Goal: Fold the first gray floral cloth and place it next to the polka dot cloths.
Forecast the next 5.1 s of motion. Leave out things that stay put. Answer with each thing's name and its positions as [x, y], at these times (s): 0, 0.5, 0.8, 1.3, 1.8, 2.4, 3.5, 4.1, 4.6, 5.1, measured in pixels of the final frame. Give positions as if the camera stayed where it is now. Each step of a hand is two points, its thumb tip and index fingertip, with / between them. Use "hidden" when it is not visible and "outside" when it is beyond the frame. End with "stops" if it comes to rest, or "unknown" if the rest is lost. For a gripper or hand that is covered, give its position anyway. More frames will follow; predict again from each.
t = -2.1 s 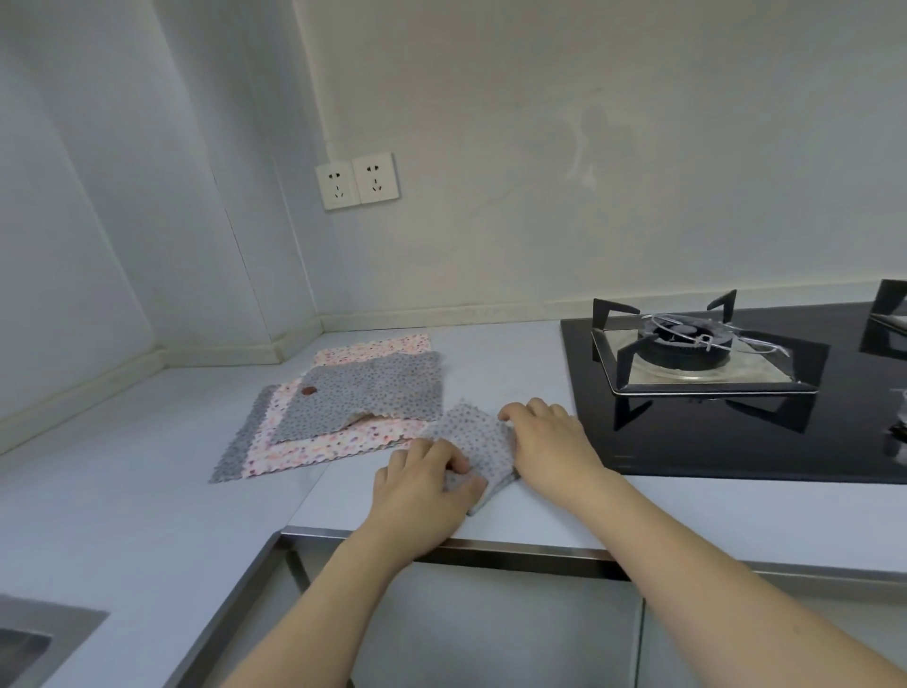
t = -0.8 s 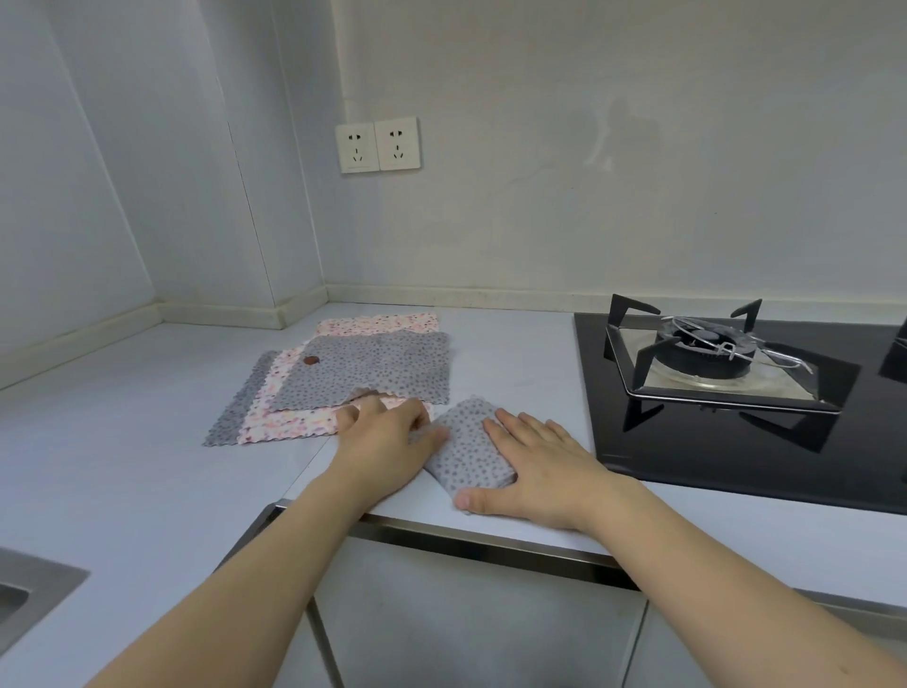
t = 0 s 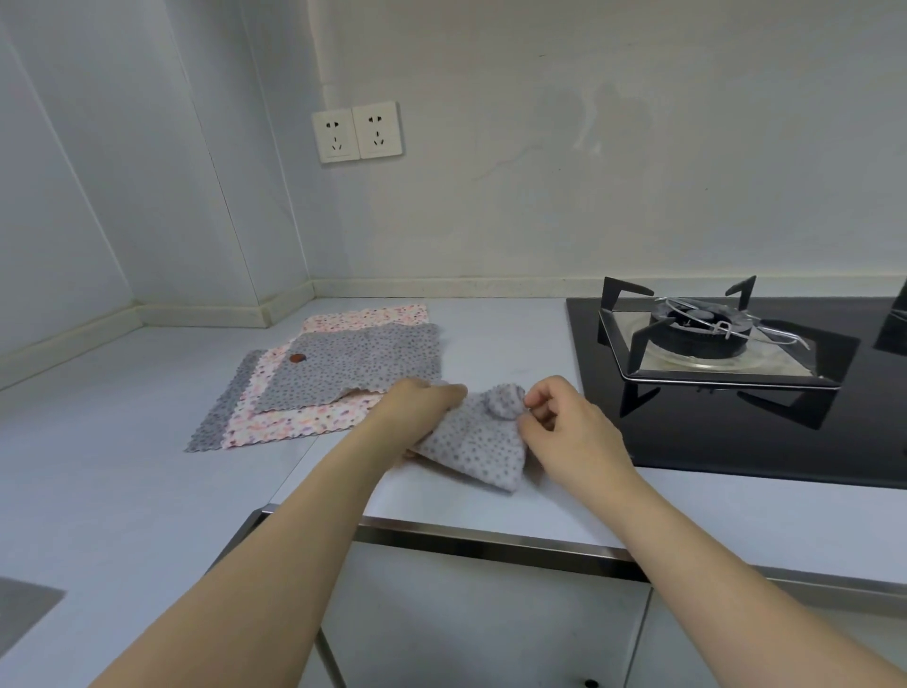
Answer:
gray floral cloth: [478, 437] [494, 426] [505, 427] [494, 349] [705, 327] outside outside outside outside outside
left hand: [467, 385]/[451, 400] [472, 374]/[476, 377] [475, 370]/[472, 368] [457, 283]/[455, 293] [655, 223]/[649, 247] outside outside outside outside outside
right hand: [523, 414]/[526, 405] [540, 386]/[537, 394] [554, 375]/[541, 390] [537, 289]/[530, 311] [793, 231]/[772, 271] outside outside outside outside outside

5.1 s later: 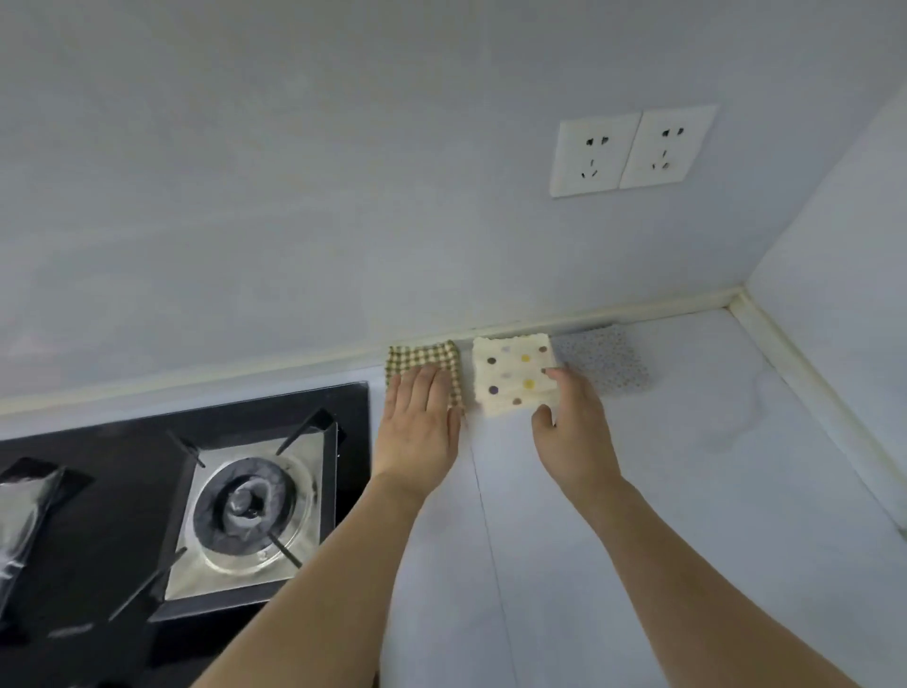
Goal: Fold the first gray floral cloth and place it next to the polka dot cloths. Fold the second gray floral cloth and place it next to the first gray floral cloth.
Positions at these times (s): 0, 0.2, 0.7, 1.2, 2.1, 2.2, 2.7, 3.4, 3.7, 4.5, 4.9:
left hand: [451, 407]/[440, 380] [341, 432]/[338, 400] [38, 519]/[49, 471] outside outside outside outside outside outside outside outside
right hand: [545, 409]/[549, 375] [434, 430]/[438, 389] [129, 504]/[133, 448] outside outside outside outside outside outside outside outside

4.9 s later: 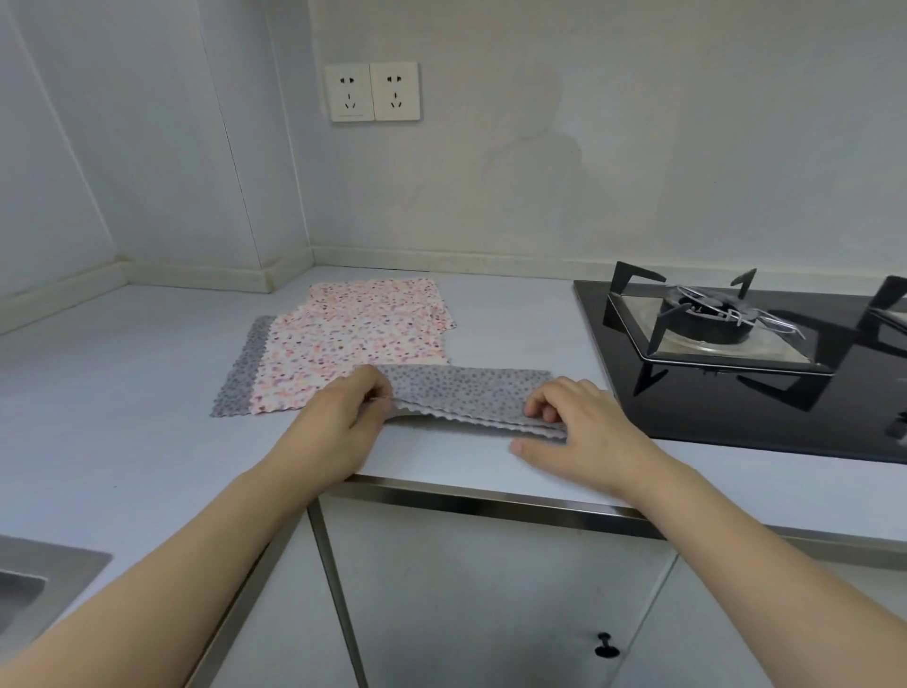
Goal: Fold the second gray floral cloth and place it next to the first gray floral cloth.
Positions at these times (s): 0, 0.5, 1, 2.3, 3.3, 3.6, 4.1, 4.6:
gray floral cloth with red spots: [465, 397] [477, 402] [475, 400] [482, 417] [488, 425] [494, 449] [507, 422] [518, 428]
left hand: [387, 399]/[387, 407] [415, 405]/[400, 395] [406, 393]/[391, 390] [442, 406]/[445, 373] [399, 506]/[426, 461] [420, 460]/[408, 465] [493, 367]/[480, 383] [512, 373]/[500, 361]
right hand: [513, 441]/[528, 420] [565, 392]/[560, 393] [593, 370]/[586, 369] [490, 397]/[496, 367] [471, 532]/[463, 492] [513, 459]/[541, 492] [566, 383]/[568, 397] [572, 396]/[570, 400]

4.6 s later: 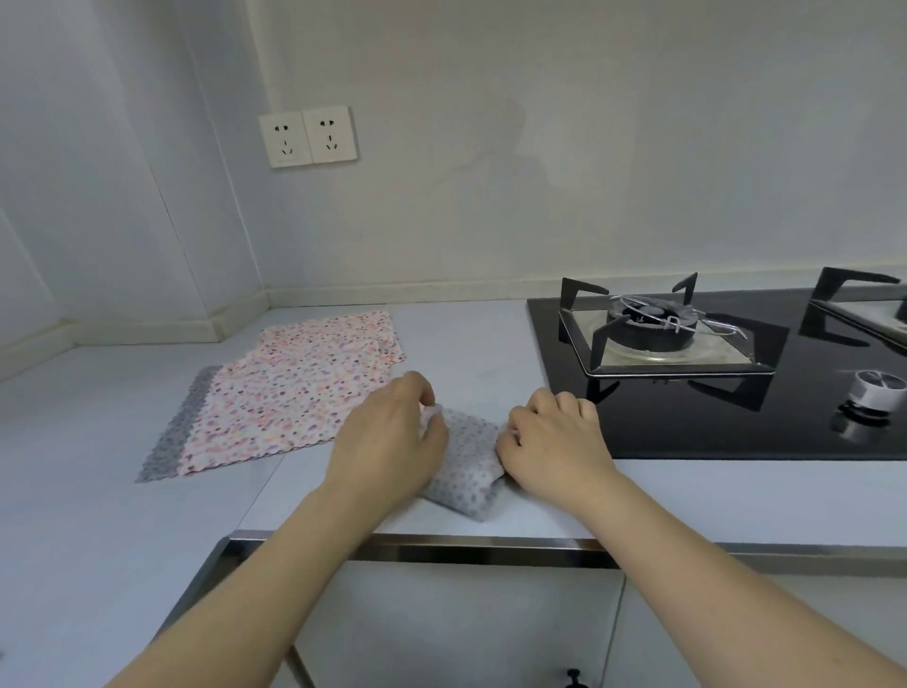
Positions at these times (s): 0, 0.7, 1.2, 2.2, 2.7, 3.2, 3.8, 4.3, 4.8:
gray floral cloth with red spots: [465, 460] [455, 445] [457, 458] [436, 468] [433, 471] [442, 472] [443, 473] [445, 472] [463, 458]
left hand: [440, 407]/[428, 395] [469, 506]/[452, 473] [454, 477]/[461, 461] [407, 435]/[413, 433] [411, 428]/[417, 446] [424, 431]/[380, 465] [427, 448]/[374, 467] [411, 427]/[370, 462] [428, 402]/[412, 423]
right hand: [508, 423]/[512, 426] [517, 432]/[520, 429] [509, 440]/[484, 433] [453, 505]/[446, 425] [436, 507]/[444, 431] [437, 519]/[448, 424] [440, 521]/[462, 419] [476, 448]/[497, 431] [493, 439]/[482, 396]

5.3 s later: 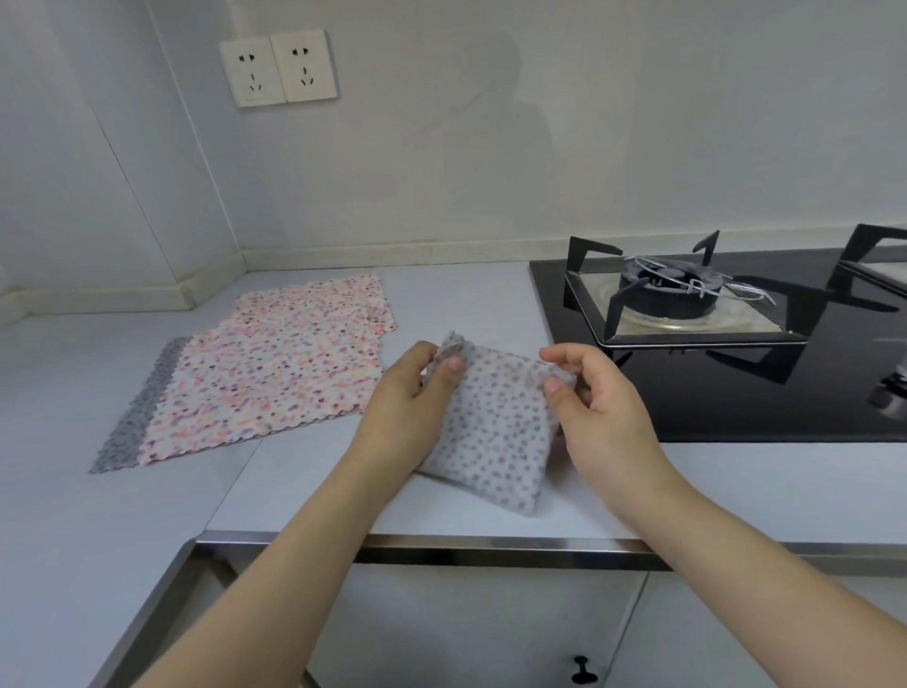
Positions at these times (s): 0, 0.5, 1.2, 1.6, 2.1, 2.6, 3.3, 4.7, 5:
gray floral cloth with red spots: [492, 423] [483, 418] [456, 311] [562, 183] [819, 119] outside outside outside outside
left hand: [457, 353]/[446, 385] [439, 348]/[444, 378] [400, 246]/[410, 275] [491, 48]/[500, 99] outside/[803, 20] outside outside outside outside
right hand: [547, 375]/[537, 355] [539, 366]/[552, 353] [500, 248]/[493, 273] [634, 46]/[618, 88] outside outside outside outside outside

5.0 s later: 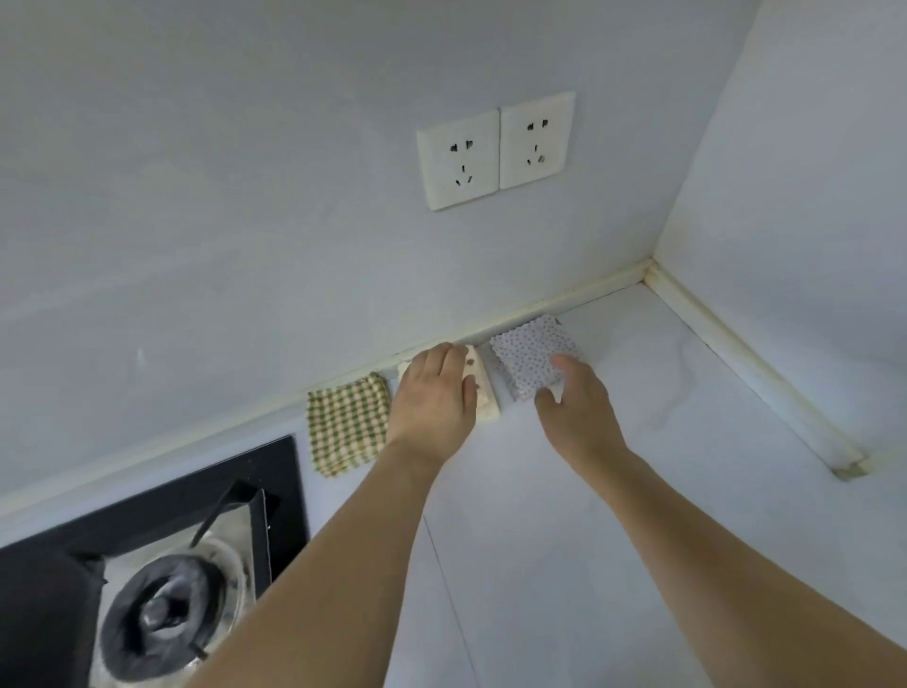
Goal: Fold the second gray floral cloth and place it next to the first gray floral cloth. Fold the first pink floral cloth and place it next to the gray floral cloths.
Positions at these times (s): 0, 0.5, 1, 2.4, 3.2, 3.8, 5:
left hand: [466, 379]/[460, 354] [191, 508]/[196, 463] outside outside outside unknown
right hand: [545, 387]/[552, 355] [290, 503]/[301, 446] outside outside outside unknown

